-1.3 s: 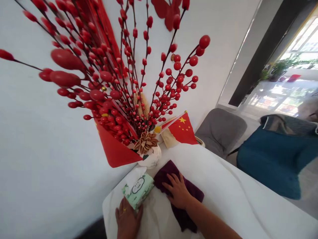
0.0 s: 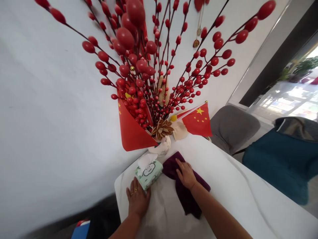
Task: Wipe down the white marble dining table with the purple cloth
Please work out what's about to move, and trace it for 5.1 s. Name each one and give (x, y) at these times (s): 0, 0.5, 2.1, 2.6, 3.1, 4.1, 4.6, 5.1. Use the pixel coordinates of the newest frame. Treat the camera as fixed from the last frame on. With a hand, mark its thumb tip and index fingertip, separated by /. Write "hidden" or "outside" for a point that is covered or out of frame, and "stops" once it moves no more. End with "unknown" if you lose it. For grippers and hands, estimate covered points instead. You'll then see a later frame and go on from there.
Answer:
purple cloth: (186, 184) (186, 181) (186, 181) (186, 181) (186, 181) (180, 150) (191, 142) (211, 156)
brown paper bag: (180, 129) (179, 131) hidden hidden outside hidden hidden hidden
right hand: (178, 168)/(177, 157) (186, 139)/(185, 129) unknown

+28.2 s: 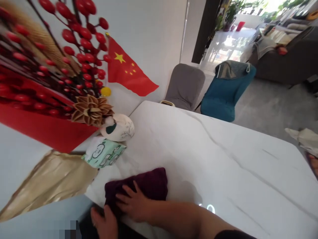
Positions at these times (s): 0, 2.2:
purple cloth: (138, 189) outside
left hand: (107, 204)/(94, 203) outside
right hand: (122, 215)/(116, 205) outside

